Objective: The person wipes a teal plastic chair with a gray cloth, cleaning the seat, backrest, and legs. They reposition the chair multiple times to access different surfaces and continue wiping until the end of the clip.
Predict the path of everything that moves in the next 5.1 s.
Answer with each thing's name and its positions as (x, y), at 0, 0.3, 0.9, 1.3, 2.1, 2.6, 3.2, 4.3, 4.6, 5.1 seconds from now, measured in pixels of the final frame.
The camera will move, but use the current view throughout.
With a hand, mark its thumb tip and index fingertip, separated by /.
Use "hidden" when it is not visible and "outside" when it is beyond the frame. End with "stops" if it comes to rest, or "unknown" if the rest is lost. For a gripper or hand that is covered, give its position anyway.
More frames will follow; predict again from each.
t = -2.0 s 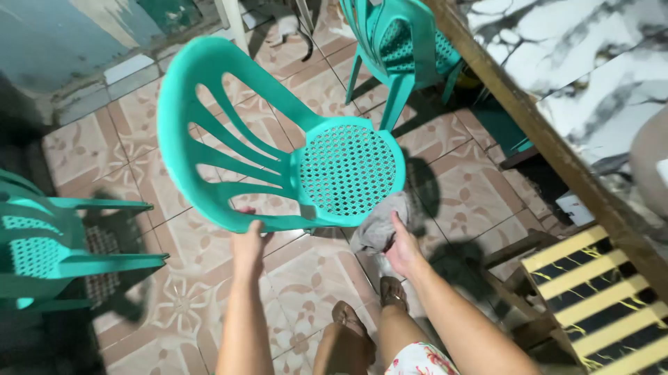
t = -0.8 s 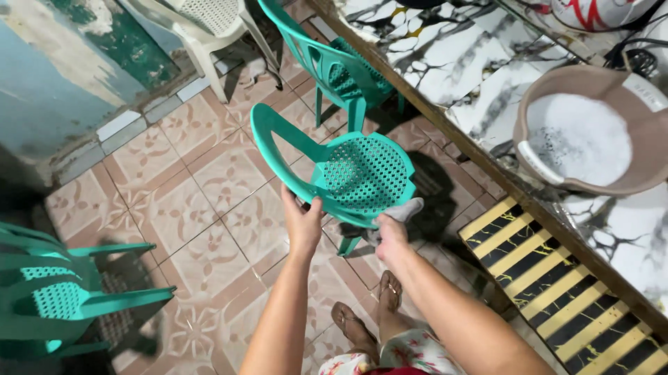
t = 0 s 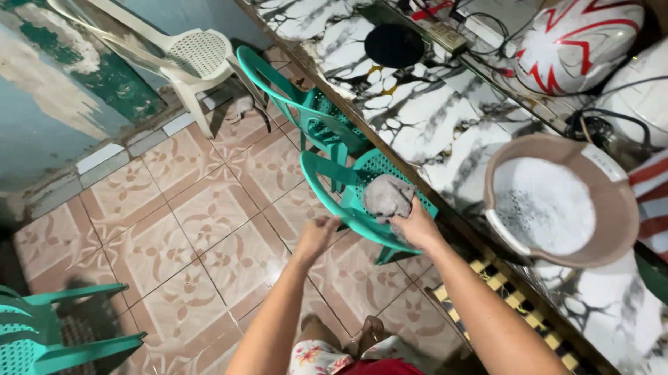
teal plastic chair: (365, 203) (406, 233) stops
teal plastic chair: (313, 112) (313, 112) (302, 149) (308, 170) (260, 264) (273, 272) (278, 269) (267, 280) (267, 279) (267, 285)
gray cloth: (386, 197) (394, 181) (382, 181) (375, 194) (248, 342) (197, 364) (140, 351) (134, 351) (192, 369) (113, 344)
left hand: (336, 218)/(338, 223) (315, 167)/(318, 174) (297, 149)/(293, 148) (287, 196)/(279, 192) (230, 345)/(217, 344) (139, 330)/(138, 321) (143, 324)/(149, 314) (119, 335)/(125, 328) (120, 332)/(129, 329) (114, 338)/(124, 328)
right hand: (391, 218)/(404, 196) (387, 197)/(401, 182) (393, 171)/(378, 172) (388, 181)/(369, 180) (262, 361)/(268, 338) (222, 371)/(189, 351) (146, 354)/(148, 325) (149, 371)/(131, 347) outside/(191, 364) outside/(119, 325)

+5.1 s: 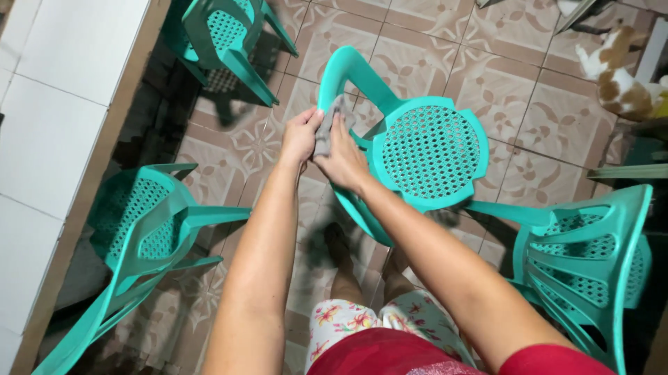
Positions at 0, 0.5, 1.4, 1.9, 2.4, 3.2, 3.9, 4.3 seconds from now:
teal plastic chair: (384, 154) (375, 147) (366, 115) (373, 118) (358, 122) (345, 125) (336, 129) (333, 137)
gray cloth: (330, 125) (315, 108) (341, 49) (328, 61) (327, 97) (302, 157) (310, 147) (280, 144)
left hand: (322, 115)/(327, 110) (280, 116)/(304, 99) (319, 110)/(303, 101) (302, 108)/(298, 105) (278, 111)/(282, 124) (259, 118)/(265, 138) (260, 129)/(265, 144) (264, 139)/(255, 150)
right hand: (314, 158)/(342, 113) (316, 135)/(310, 110) (330, 44)/(335, 38) (312, 89)/(314, 63) (344, 83)/(337, 112) (300, 162)/(298, 187) (302, 150)/(308, 156) (276, 150)/(281, 151)

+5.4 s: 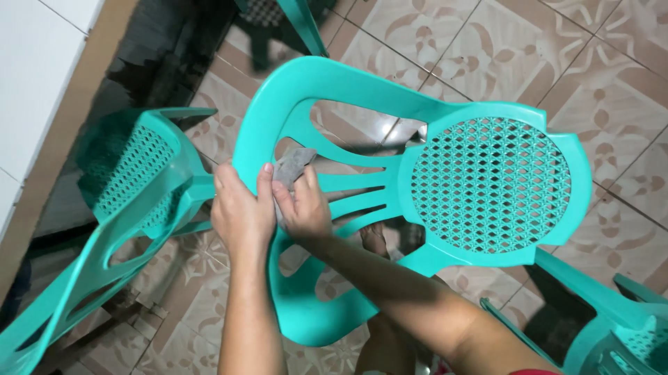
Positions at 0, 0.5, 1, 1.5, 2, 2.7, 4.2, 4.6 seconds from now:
teal plastic chair: (397, 187) (382, 193) (391, 198) (409, 191) (408, 192) (407, 181) (411, 196) (405, 193)
gray cloth: (292, 169) (338, 135) (338, 140) (427, 153) (413, 162) (402, 197) (416, 222) (432, 222)
left hand: (270, 167)/(234, 163) (259, 162)/(232, 158) (275, 171)/(232, 154) (297, 176)/(234, 136) (296, 194)/(233, 134) (286, 246)/(234, 240) (271, 241)/(256, 249) (263, 246)/(252, 250)
right hand: (276, 185)/(281, 166) (326, 140)/(339, 139) (324, 151)/(337, 144) (416, 167)/(426, 160) (412, 182)/(411, 166) (413, 210)/(404, 195) (413, 233)/(415, 227) (431, 235)/(435, 220)

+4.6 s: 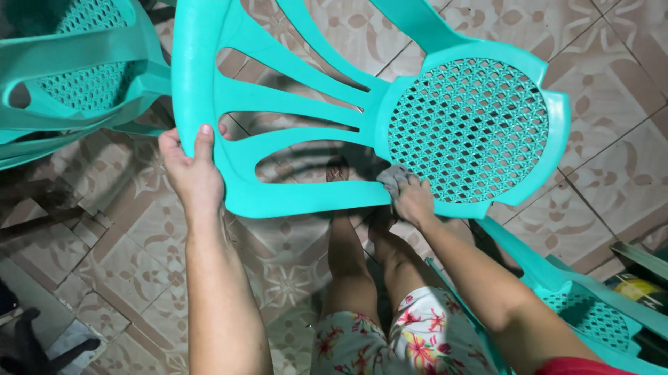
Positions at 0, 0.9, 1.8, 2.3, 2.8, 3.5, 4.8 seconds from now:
teal plastic chair: (374, 115) (361, 122) (365, 116) (344, 108) (361, 106) (375, 108) (375, 114)
gray cloth: (395, 179) (281, 175) (235, 130) (360, 127) (333, 103) (384, 152) (387, 135)
left hand: (207, 127)/(194, 128) (199, 126)/(192, 127) (197, 132)/(199, 131) (198, 135)/(192, 123) (228, 98)/(188, 76) (223, 105)/(175, 81) (210, 106)/(153, 76)
right hand: (390, 191)/(397, 179) (282, 205)/(279, 189) (227, 160)/(232, 156) (357, 116)/(361, 110) (320, 129)/(327, 104) (379, 170)/(387, 147) (388, 155)/(384, 145)

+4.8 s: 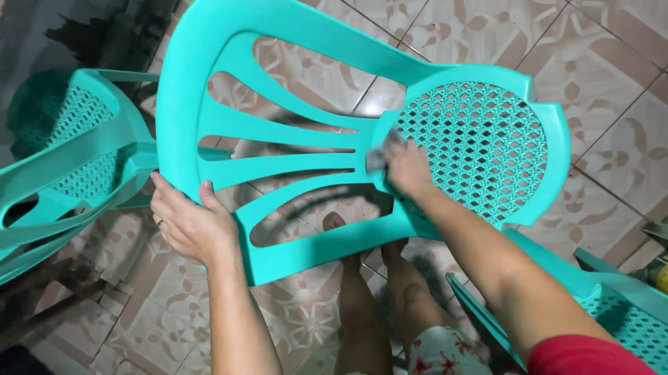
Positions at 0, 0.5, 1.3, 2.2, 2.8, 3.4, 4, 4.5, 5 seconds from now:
teal plastic chair: (365, 148) (377, 139) (419, 143) (393, 148) (388, 147) (387, 140) (391, 143) (397, 139) (399, 135)
gray cloth: (383, 153) (372, 138) (483, 64) (427, 114) (413, 136) (416, 132) (479, 77) (500, 99) (472, 132)
left hand: (209, 184)/(152, 175) (216, 167)/(133, 138) (268, 80)/(207, 37) (386, 126)/(376, 114) (373, 113)/(373, 113) (365, 117)/(364, 115) (377, 118)/(370, 114) (377, 114)/(375, 110) (372, 111)/(372, 111)
right hand: (389, 172)/(383, 163) (392, 146)/(380, 127) (471, 87)/(484, 56) (425, 116)/(428, 108) (421, 150)/(425, 132) (429, 149)/(426, 132) (470, 113)/(470, 92) (477, 132)/(476, 115) (460, 176)/(464, 167)

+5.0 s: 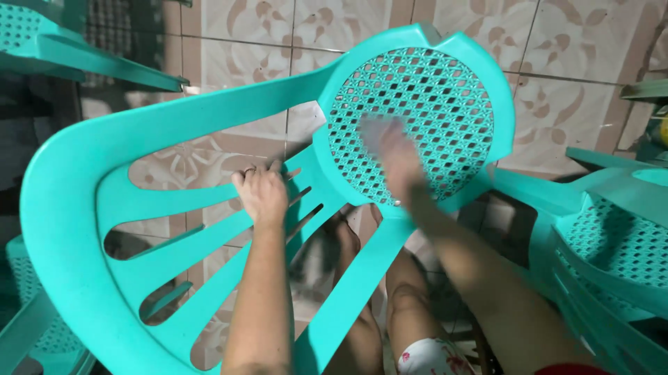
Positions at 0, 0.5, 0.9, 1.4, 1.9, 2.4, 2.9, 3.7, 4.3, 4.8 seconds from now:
teal plastic chair: (313, 177) (321, 180) (321, 178) (324, 173) (327, 179) (323, 182) (318, 187) (316, 192) (315, 195) (316, 198)
gray cloth: (380, 133) (390, 185) (406, 179) (458, 142) (424, 134) (371, 162) (346, 148) (358, 172) (401, 172) (377, 212)
left hand: (273, 173)/(275, 172) (290, 183)/(281, 182) (284, 182)/(279, 180) (280, 182)/(283, 175) (285, 184)/(284, 177) (278, 185)/(279, 181) (277, 187)/(277, 179) (275, 194)/(276, 183) (276, 198)/(279, 185) (273, 204)/(276, 195)
right hand: (395, 178)/(393, 168) (408, 202)/(404, 194) (425, 192)/(419, 182) (463, 165)/(466, 161) (438, 160)/(430, 149) (386, 177)/(382, 157) (366, 164)/(351, 148) (377, 169)/(362, 158) (411, 168)/(403, 148) (399, 228)/(388, 220)

